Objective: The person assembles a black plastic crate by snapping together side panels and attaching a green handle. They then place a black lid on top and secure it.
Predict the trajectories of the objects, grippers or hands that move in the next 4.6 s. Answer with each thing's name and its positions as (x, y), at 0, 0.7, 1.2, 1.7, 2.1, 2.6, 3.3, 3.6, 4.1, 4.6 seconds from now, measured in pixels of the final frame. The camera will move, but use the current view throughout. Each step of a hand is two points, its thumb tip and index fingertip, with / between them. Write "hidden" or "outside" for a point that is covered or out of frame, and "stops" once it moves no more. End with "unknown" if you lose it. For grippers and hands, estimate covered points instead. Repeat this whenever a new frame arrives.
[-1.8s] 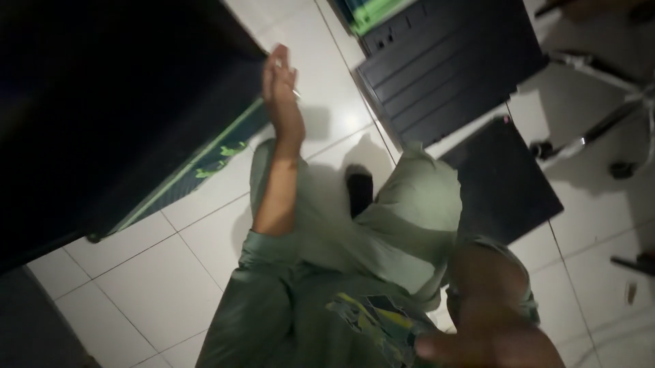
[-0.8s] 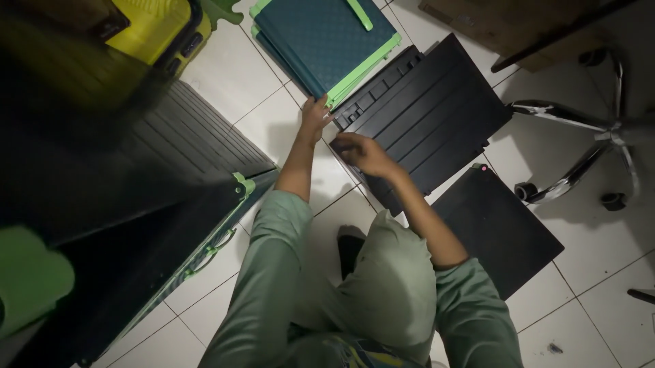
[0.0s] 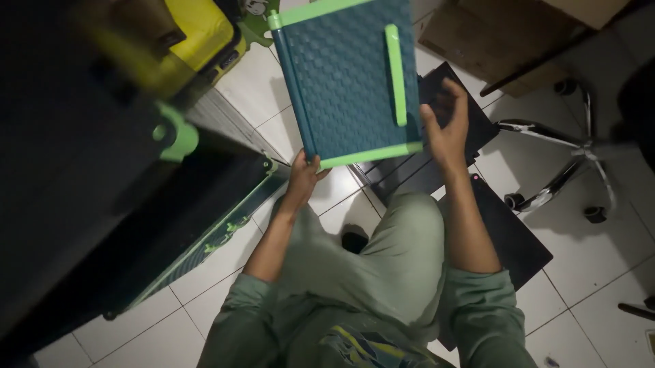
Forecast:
teal door panel with green trim and handle: (348, 82) (385, 170) (402, 201) (270, 285) outside outside outside outside (291, 339) (293, 326)
left hand: (318, 154)/(321, 146) (288, 219)/(288, 199) (290, 227)/(286, 206) (195, 349)/(186, 330) outside outside outside outside outside/(166, 318) outside/(175, 312)
right hand: (423, 110)/(444, 89) (414, 236)/(447, 203) (424, 269)/(462, 249) (351, 294)/(350, 274) (275, 328)/(263, 289) (242, 348)/(229, 328) (237, 295)/(219, 276) (236, 318)/(229, 304) (262, 282)/(257, 264) (248, 286)/(245, 269)

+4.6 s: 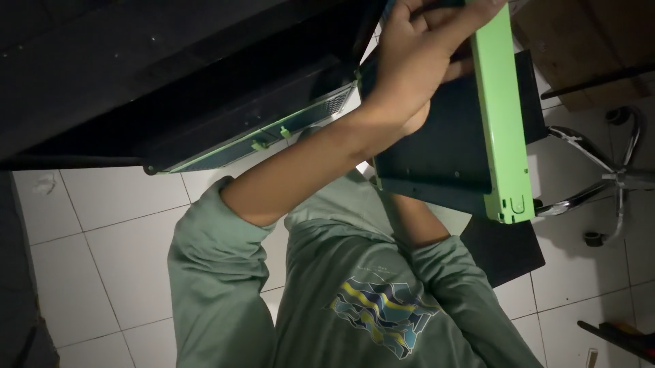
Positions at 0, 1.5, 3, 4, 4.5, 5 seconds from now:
teal door panel with green trim and handle: (455, 128) (417, 112) (390, 134) (389, 135) (378, 129) (391, 139)
left hand: (492, 8)/outside outside (449, 14)/(445, 14) (441, 5)/outside (447, 26)/outside (439, 29)/outside
right hand: (376, 103)/(373, 93) outside outside (481, 3)/outside (483, 18)/outside (463, 21)/outside

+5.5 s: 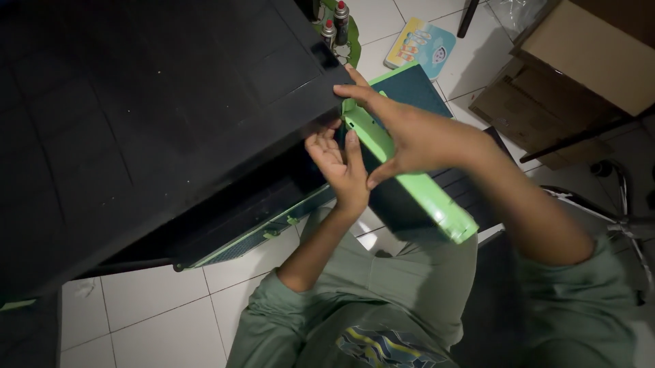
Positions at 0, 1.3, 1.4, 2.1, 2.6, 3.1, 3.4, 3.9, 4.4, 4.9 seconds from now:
teal door panel with green trim and handle: (404, 184) (393, 138) (376, 148) stops
teal door panel with green trim and handle: (409, 92) (409, 92) (409, 92) (409, 92) (409, 92) (402, 133) (451, 141) (494, 197) (391, 293) outside
left hand: (354, 136)/(323, 119) (344, 126)/(346, 76) (344, 137)/(356, 102) (409, 175)/(412, 155) (409, 192)/(409, 186) (402, 177)/(401, 174) (422, 194)/(417, 190) (447, 233)/(446, 223) (398, 324)/(379, 283) outside/(198, 330)
right hand: (372, 185)/(334, 83) (385, 135)/(373, 92) (400, 133)/(395, 86) (432, 136)/(428, 133) (397, 162)/(397, 171) (407, 165)/(411, 170) (445, 184)/(457, 187) (491, 252)/(514, 256) outside outside

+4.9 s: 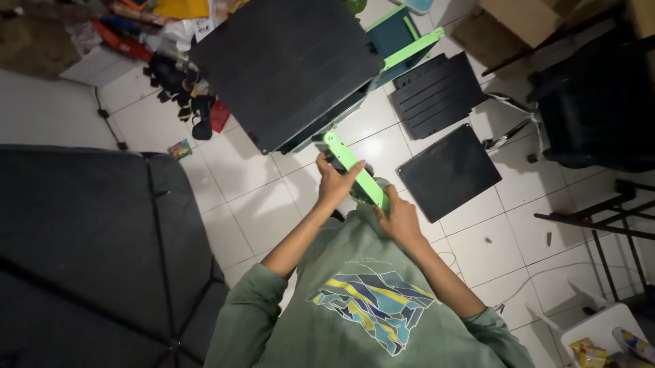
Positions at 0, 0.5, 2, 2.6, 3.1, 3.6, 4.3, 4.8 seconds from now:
teal door panel with green trim and handle: (355, 171) (322, 181) (323, 198) (341, 168) (337, 158) (334, 151) (350, 138) (348, 142)
left hand: (362, 165)/(322, 154) (289, 183)/(282, 169) (280, 165)/(281, 159) (271, 164)/(274, 162) (276, 165)/(277, 161) (268, 143)/(273, 137) (285, 147)/(281, 142) (284, 147)/(284, 139)
right hand: (374, 206)/(385, 191) (341, 178)/(341, 165) (307, 177)/(309, 163) (308, 166)/(309, 147) (302, 158)/(304, 141) (299, 155)/(297, 136) (287, 156)/(296, 138) (286, 154)/(298, 136)

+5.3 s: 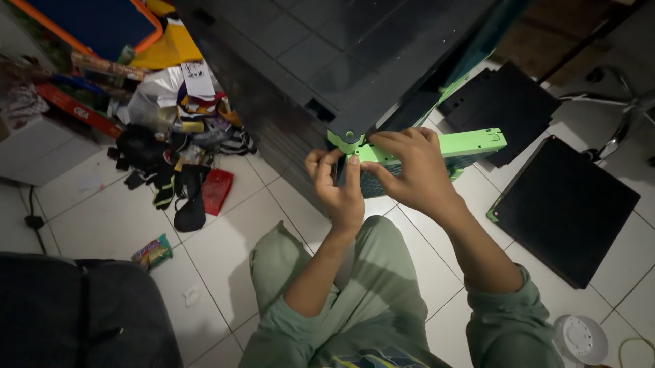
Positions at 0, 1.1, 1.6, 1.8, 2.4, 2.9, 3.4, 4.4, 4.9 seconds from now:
teal door panel with green trim and handle: (425, 155) (436, 180) (437, 191) (440, 197) (394, 234) stops
black plastic lid: (343, 41) (343, 41) (343, 41) (343, 41) (317, 94) (294, 96) (271, 48) (266, 12) (267, 16)
left hand: (353, 161)/(347, 151) (354, 158)/(353, 135) (355, 151)/(360, 133) (352, 157)/(357, 140) (313, 201)/(298, 189) (287, 207)/(290, 208) (261, 184)/(255, 182) (185, 103)/(199, 109) (196, 115)/(197, 113)
right hand: (364, 169)/(371, 143) (363, 168)/(384, 120) (367, 175)/(370, 122) (367, 180)/(372, 128) (343, 222)/(331, 236) (316, 215)/(308, 227) (293, 196)/(287, 210) (206, 120)/(189, 99) (201, 117)/(184, 97)

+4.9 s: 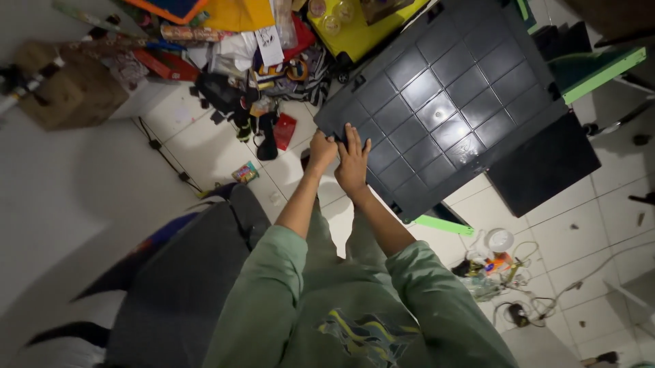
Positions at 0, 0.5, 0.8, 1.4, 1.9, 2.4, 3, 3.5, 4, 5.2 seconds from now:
black plastic lid: (440, 107) (437, 107) (429, 106) (436, 94) (430, 86) (432, 82) (414, 107) (407, 112) (406, 130) (417, 109)
left hand: (330, 136)/(328, 128) (324, 125)/(314, 118) (319, 128)/(307, 120) (344, 70)/(345, 74) (340, 69)/(338, 72) (335, 79)/(332, 81) (374, 31)/(372, 38) (376, 30)/(373, 39) (415, 37)/(406, 15) (422, 134)/(450, 112)
right hand: (345, 161)/(334, 141) (334, 155)/(339, 131) (330, 158)/(333, 129) (341, 92)/(355, 70) (337, 96)/(350, 68) (332, 101)/(346, 72) (362, 59)/(384, 38) (368, 59)/(386, 42) (405, 56)/(423, 46) (449, 132)/(470, 135)

